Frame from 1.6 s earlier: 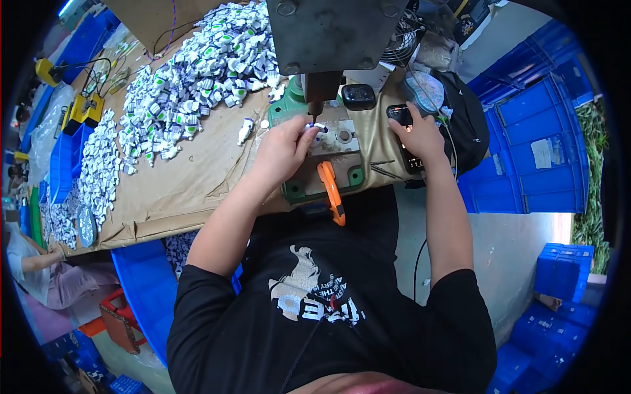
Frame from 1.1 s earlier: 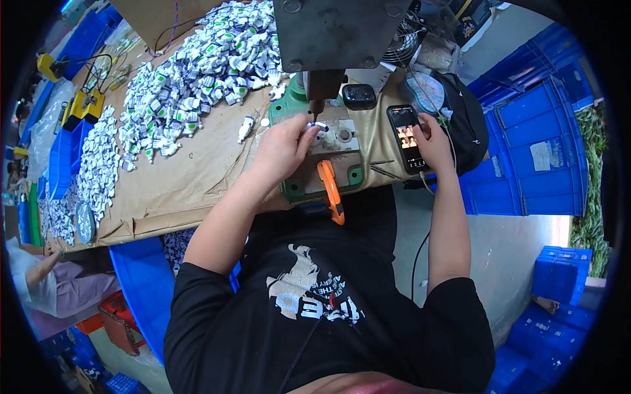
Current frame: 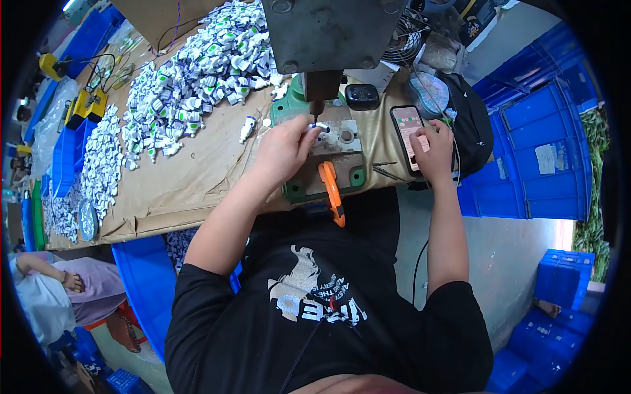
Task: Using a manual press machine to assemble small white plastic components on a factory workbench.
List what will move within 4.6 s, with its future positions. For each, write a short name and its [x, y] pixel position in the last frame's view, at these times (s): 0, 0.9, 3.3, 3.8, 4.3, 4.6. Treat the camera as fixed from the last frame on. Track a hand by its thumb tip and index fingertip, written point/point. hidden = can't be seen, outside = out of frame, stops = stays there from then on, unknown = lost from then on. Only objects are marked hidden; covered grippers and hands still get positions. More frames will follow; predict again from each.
small white plastic component: [319, 127] hidden [321, 128] [324, 129] [324, 130] [232, 227]
left hand: [318, 132]/[308, 130] outside [320, 130]/[310, 133] [319, 133]/[309, 134] [320, 142]/[313, 135] [227, 225]/[229, 216]
right hand: [412, 139]/[418, 126] [442, 134]/[428, 129] unknown

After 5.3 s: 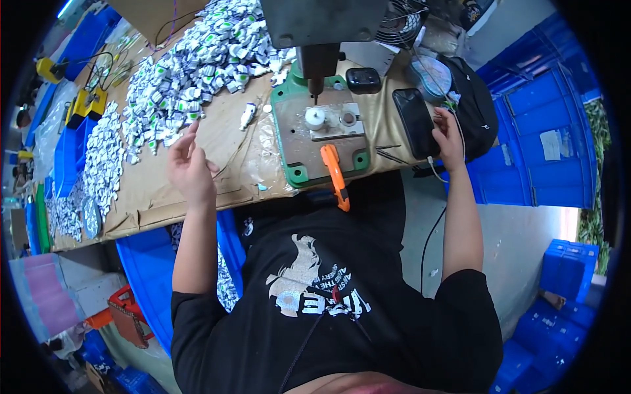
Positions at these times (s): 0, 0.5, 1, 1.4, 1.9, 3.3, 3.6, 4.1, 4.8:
small white plastic component: [247, 115] [247, 115] [247, 115] [247, 115] [248, 110] [323, 111] [326, 112] [320, 111] hidden
left hand: [198, 143]/[191, 133] [230, 115]/[217, 102] [228, 121]/[234, 101] [244, 117]/[240, 104] [254, 113]/[244, 109] [322, 114]/[312, 116] [326, 116]/[316, 115] [319, 118]/[314, 113] [175, 146]/[169, 148]
right hand: [433, 131]/[436, 109] [432, 144]/[433, 108] [434, 146]/[432, 110] [440, 144]/[439, 108] [440, 144]/[437, 109] unknown

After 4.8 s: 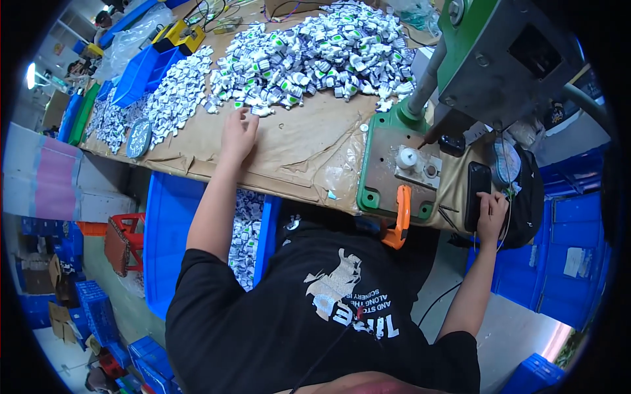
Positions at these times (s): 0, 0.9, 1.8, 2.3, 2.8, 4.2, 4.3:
small white plastic component: hidden [402, 142] [414, 154] [413, 155] [406, 160] hidden hidden
small white plastic component: hidden hidden hidden hidden hidden [356, 98] [365, 108]
left hand: [257, 117]/[249, 115] [408, 144]/[402, 145] [411, 156]/[398, 154] [410, 159]/[401, 155] [395, 166]/[398, 156] [353, 102]/[350, 95] [369, 110]/[364, 106]
right hand: [485, 198]/[482, 196] [503, 205]/[489, 202] unknown

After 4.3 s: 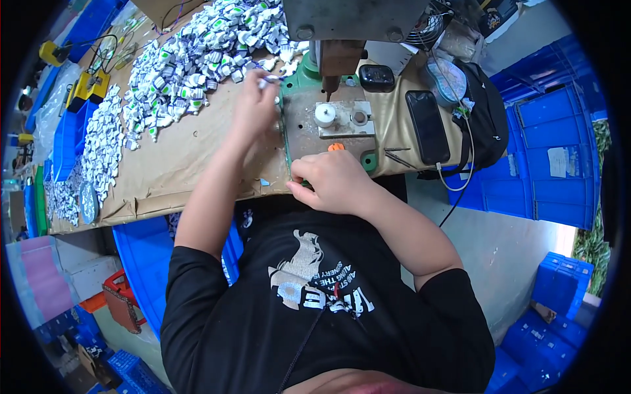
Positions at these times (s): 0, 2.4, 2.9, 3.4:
small white plastic component: [269, 80] [332, 109] [245, 207] hidden
left hand: [273, 81]/[268, 78] [339, 116]/[322, 109] [240, 209]/[243, 198] [185, 131]/[177, 125]

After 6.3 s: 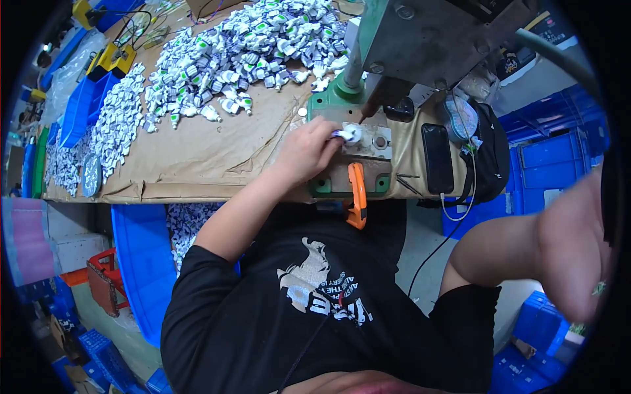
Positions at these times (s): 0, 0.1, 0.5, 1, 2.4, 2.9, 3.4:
metal press lever with red knob: hidden [562, 53] [553, 52] [553, 52] hidden [578, 158] [573, 62]
small white plastic component: [344, 134] [321, 137] hidden hidden hidden hidden hidden
small white plastic component: hidden hidden hidden hidden [362, 127] [361, 128] [327, 137]
left hand: [337, 140]/[336, 130] [319, 143]/[320, 133] [194, 195]/[198, 209] [238, 102]/[230, 101] [360, 131]/[346, 130] [359, 131]/[346, 130] [327, 144]/[327, 143]

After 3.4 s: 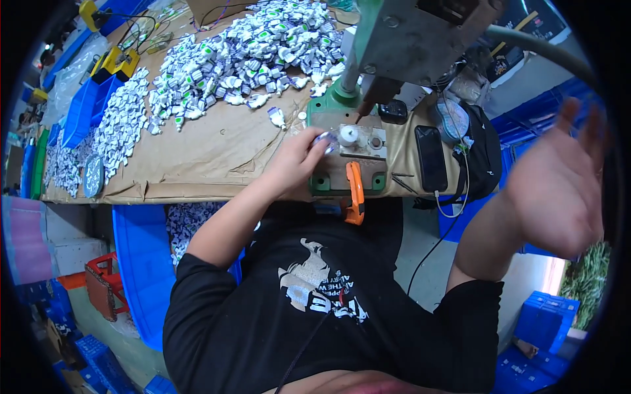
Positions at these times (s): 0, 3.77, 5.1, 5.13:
metal press lever with red knob: [552, 52] [533, 45] stops
small white plastic component: [277, 117] [331, 154] hidden hidden
small white plastic component: [258, 100] [258, 100] [273, 119] [276, 119]
left hand: [324, 145]/[325, 144] [320, 161]/[324, 151] [260, 122]/[263, 113] [261, 123]/[266, 114]

